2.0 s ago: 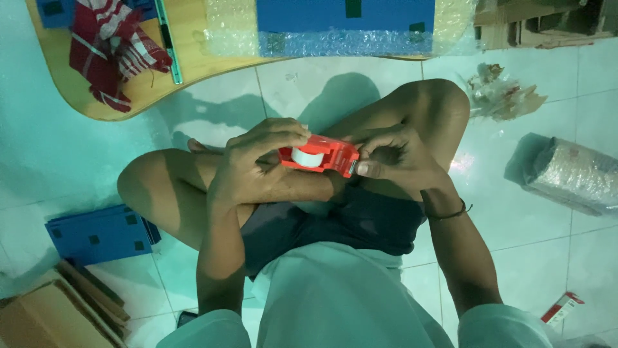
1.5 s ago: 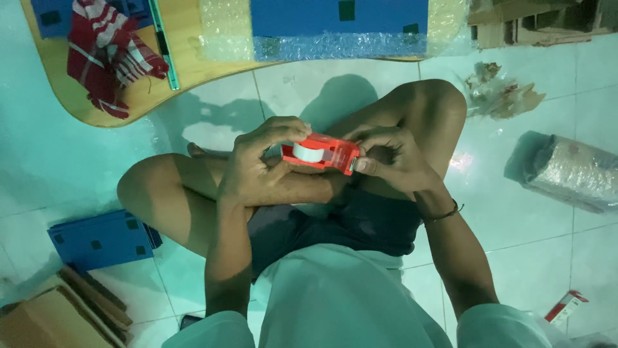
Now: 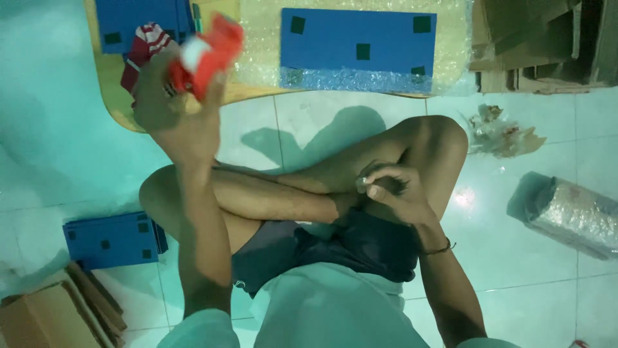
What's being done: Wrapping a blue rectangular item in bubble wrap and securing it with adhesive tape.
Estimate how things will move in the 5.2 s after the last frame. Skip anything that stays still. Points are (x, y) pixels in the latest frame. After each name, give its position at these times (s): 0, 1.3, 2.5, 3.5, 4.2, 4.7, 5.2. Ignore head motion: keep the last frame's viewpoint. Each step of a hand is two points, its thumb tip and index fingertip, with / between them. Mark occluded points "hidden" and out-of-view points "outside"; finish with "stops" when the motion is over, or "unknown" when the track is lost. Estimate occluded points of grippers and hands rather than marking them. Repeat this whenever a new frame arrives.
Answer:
red tape dispenser: (207, 56) (154, 17) stops
small piece of clear tape: (361, 184) (363, 170) (373, 86) hidden hidden hidden hidden
left hand: (223, 73)/(180, 52) (361, 163)/(361, 163) (363, 85)/(367, 76) (380, 70)/(373, 52) (375, 83)/(372, 63) (372, 86)/(373, 63) (367, 83)/(366, 59)
right hand: (367, 193)/(366, 186) (367, 179)/(360, 171) (390, 92)/(397, 64) (388, 98)/(397, 65) stops

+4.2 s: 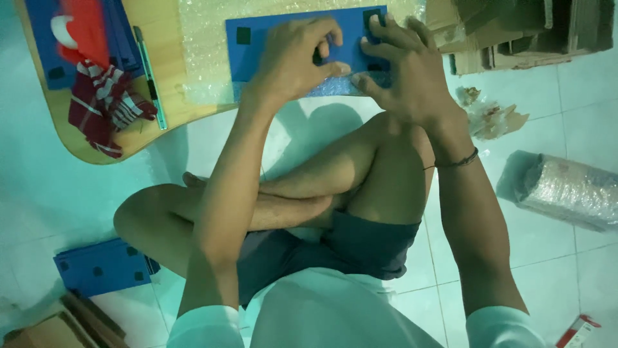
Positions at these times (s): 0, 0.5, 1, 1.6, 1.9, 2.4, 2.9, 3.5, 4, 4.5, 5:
bubble wrap sheet: (304, 48) (304, 48) (304, 48) (304, 48) (304, 48) (304, 48) (304, 48) (300, 22) stops
left hand: (342, 68)/(334, 47) (338, 72)/(334, 47) (333, 70)/(326, 43) (342, 66)/(331, 46) (346, 61)/(334, 45) (304, 53)/(295, 54) (272, 112)/(264, 107) (257, 99)/(251, 95) (254, 94)/(237, 85) (267, 106)/(246, 82) (268, 112)/(259, 82)
right hand: (361, 82)/(365, 44) (357, 83)/(366, 47) (359, 83)/(368, 45) (362, 85)/(366, 46) (359, 84)/(368, 48) (361, 83)/(370, 44) (325, 122)/(328, 123) (372, 93)/(372, 90) (382, 97)/(391, 86) (397, 112)/(369, 78) (364, 111)/(380, 74)

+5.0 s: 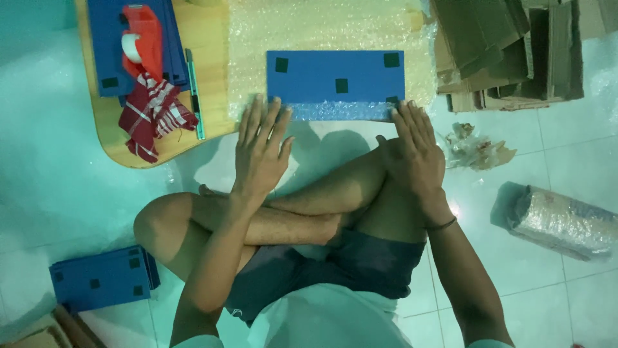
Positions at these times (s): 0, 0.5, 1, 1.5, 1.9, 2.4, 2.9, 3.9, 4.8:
blue rectangular panel: (336, 85) (336, 91) (334, 95) (346, 106) (351, 77) (345, 57) (342, 71) stops
bubble wrap sheet: (332, 60) (333, 56) (330, 53) (338, 54) (341, 35) (341, 42) (337, 47) stops
left hand: (294, 133)/(290, 107) (273, 128)/(277, 115) (272, 124)/(277, 117) (280, 129)/(282, 124) (257, 76)/(270, 70) (265, 23)/(271, 17) (260, 43)/(266, 35) (247, 30)/(240, 17) outside
right hand: (377, 138)/(393, 106) (392, 124)/(396, 115) (396, 126)/(392, 122) (427, 120)/(415, 119) (447, 79)/(431, 74) (424, 28)/(419, 16) (417, 47)/(408, 39) (423, 52)/(413, 41) (425, 55)/(411, 44)

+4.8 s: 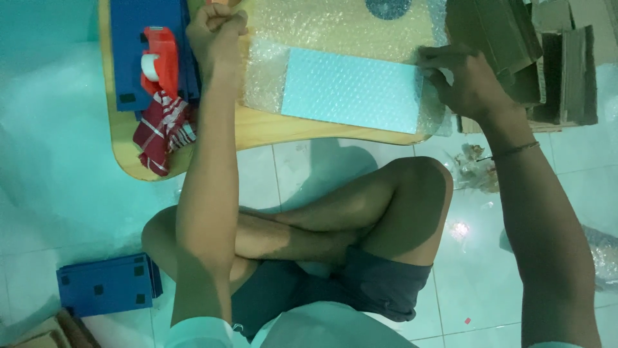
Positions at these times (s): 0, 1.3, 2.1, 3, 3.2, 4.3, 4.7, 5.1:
blue rectangular panel: (351, 90) (350, 111) stops
bubble wrap sheet: (346, 68) (351, 68) (360, 82) (363, 86) (362, 86) (357, 88) stops
left hand: (240, 18)/(230, 13) (272, 47)/(262, 35) (287, 113)/(285, 91) (257, 74)/(261, 79) (257, 72)/(260, 77) (269, 71)/(264, 75) (264, 78)/(262, 81) (256, 75)/(259, 81)
right hand: (435, 78)/(421, 66) (380, 136)/(389, 98) (290, 75)/(287, 63) (278, 53)/(291, 53) (282, 57)/(290, 57) (280, 67)/(284, 62) (279, 69)/(283, 68) (278, 70)/(288, 69)

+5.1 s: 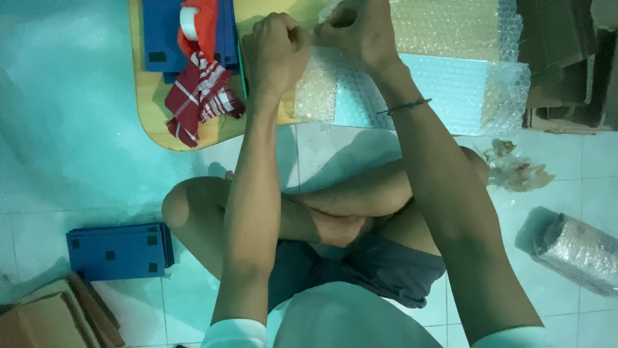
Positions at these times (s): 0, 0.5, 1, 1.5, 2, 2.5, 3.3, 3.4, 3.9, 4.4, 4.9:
blue rectangular panel: (409, 93) (409, 93) (409, 93) (409, 93) (409, 93) (417, 97) (422, 83) (426, 61) (400, 60) (394, 63) (392, 62)
bubble wrap sheet: (412, 66) (415, 68) (418, 72) (418, 65) (418, 65) (418, 66) (415, 48) (415, 40) (397, 60) (392, 63) (390, 62)
left hand: (297, 35)/(299, 42) (275, 11)/(278, 19) (293, 156)/(296, 148) (302, 160)/(306, 145) (345, 160)/(343, 149) (340, 119)/(345, 105) (323, 78)/(330, 76) (329, 43)/(334, 45) (315, 20)/(320, 16) (306, 23)/outside (307, 23)/(310, 19)
right hand: (323, 31)/(334, 31) (323, 28)/(331, 32) (323, 13)/(333, 19) outside/(341, 3) (419, 149)/(439, 115) (466, 136)/(472, 119) (505, 102)/(497, 85) (522, 69)/(520, 52) (484, 47)/(493, 27) (456, 51)/(464, 3) (434, 55)/(443, 27)

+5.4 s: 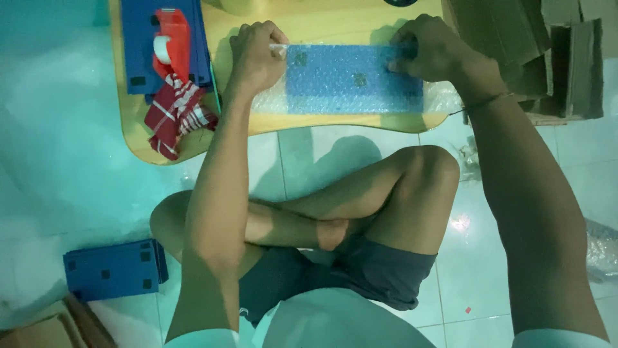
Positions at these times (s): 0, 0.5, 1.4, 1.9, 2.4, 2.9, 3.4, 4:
blue rectangular panel: (354, 79) (355, 79) (355, 90) (353, 93) (359, 104) (351, 94) (351, 88) (360, 88)
bubble wrap sheet: (354, 79) (355, 79) (355, 90) (353, 93) (359, 104) (354, 93) (360, 86) (373, 84)
left hand: (276, 52)/(283, 46) (274, 55)/(282, 49) (272, 68)/(280, 59) (284, 71)/(274, 63) (277, 78)/(269, 79) (268, 75)/(269, 59) (276, 69)/(274, 82) (295, 99)/(288, 78)
right hand: (399, 69)/(401, 40) (399, 70)/(401, 44) (398, 79)/(399, 48) (395, 83)/(395, 55) (404, 95)/(403, 63) (284, 154)/(302, 108) (290, 137)/(297, 129) (310, 142)/(314, 131)

